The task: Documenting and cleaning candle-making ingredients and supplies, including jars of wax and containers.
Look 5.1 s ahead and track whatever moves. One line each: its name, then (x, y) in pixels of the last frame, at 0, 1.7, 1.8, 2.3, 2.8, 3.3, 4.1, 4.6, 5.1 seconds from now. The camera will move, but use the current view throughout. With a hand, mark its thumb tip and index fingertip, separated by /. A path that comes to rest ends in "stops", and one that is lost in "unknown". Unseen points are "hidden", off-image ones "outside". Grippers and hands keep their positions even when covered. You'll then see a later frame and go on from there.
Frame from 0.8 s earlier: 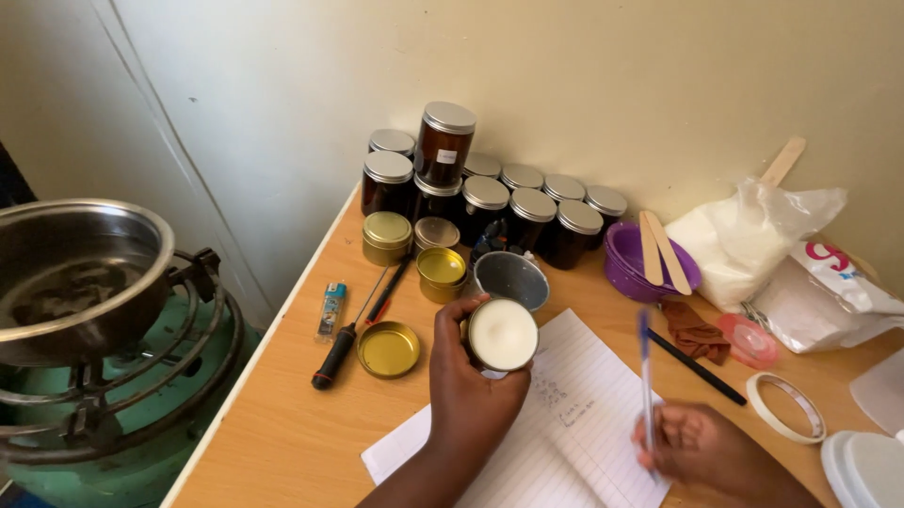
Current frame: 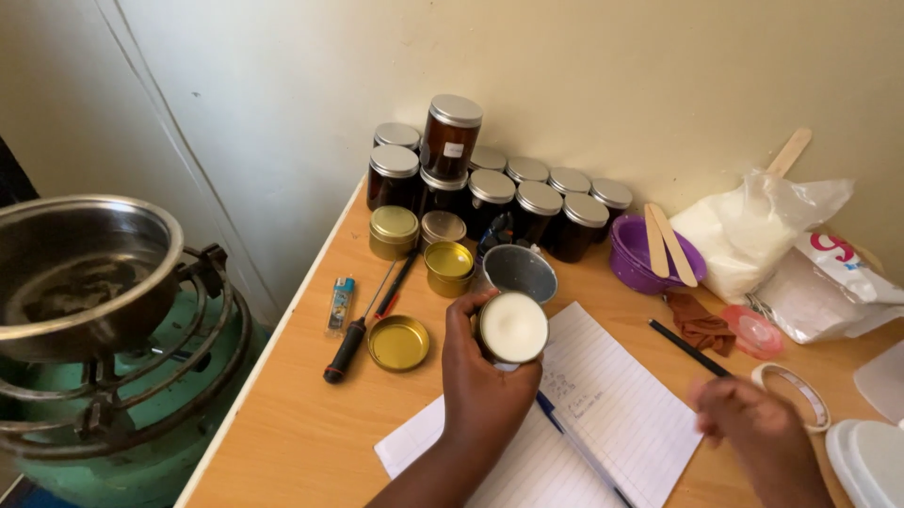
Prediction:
gold tin filled with white wax: (511, 330) (478, 309) (475, 309) (478, 308) (474, 301) (483, 309) (487, 313) stops
red exercise book: (565, 423) hidden (576, 459) (597, 462) (677, 426) (636, 437) (616, 434) (637, 480) (818, 412)
left hand: (536, 352)/(492, 298) (515, 332)/(455, 280) (513, 335)/(452, 281) (508, 331)/(453, 284) (509, 323)/(450, 279) (514, 335)/(458, 283) (524, 338)/(462, 285) (529, 334)/(464, 287) (530, 335)/(470, 291)

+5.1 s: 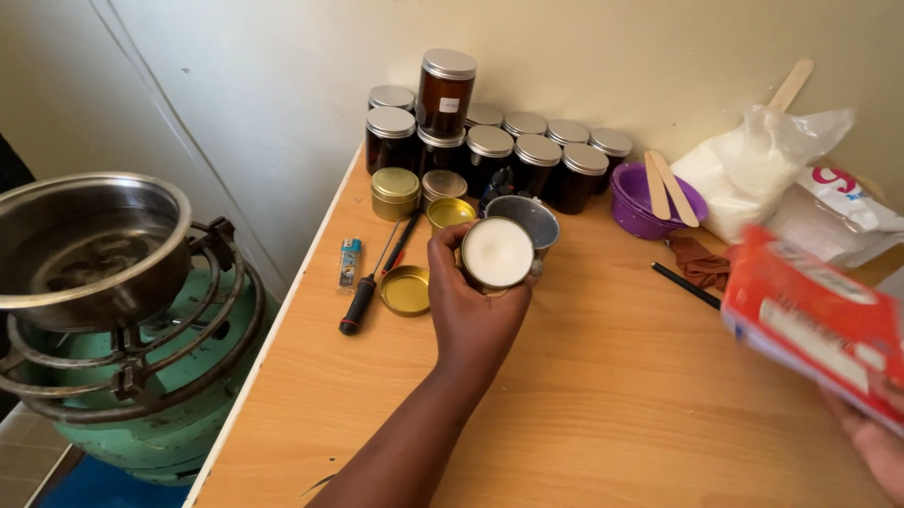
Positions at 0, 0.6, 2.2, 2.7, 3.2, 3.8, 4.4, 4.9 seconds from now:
gold tin filled with white wax: (497, 255) (505, 261) (527, 269) (528, 268) (582, 328) (577, 388) stops
red exercise book: (819, 325) (797, 293) (747, 271) (747, 271) (747, 271) (747, 271) hidden hidden
wooden stirring stick: (675, 189) (675, 189) (675, 189) (675, 189) (675, 189) (675, 189) (669, 178) (661, 176)
left hand: (537, 268)/(476, 230) (537, 268)/(485, 230) (544, 282)/(500, 234) (542, 284)/(502, 235) (598, 358)/(555, 303) (547, 318)/(537, 298) (523, 303)/(500, 242) (525, 301)/(514, 251)
right hand: (873, 374)/(880, 345) (811, 321)/(805, 323) unknown

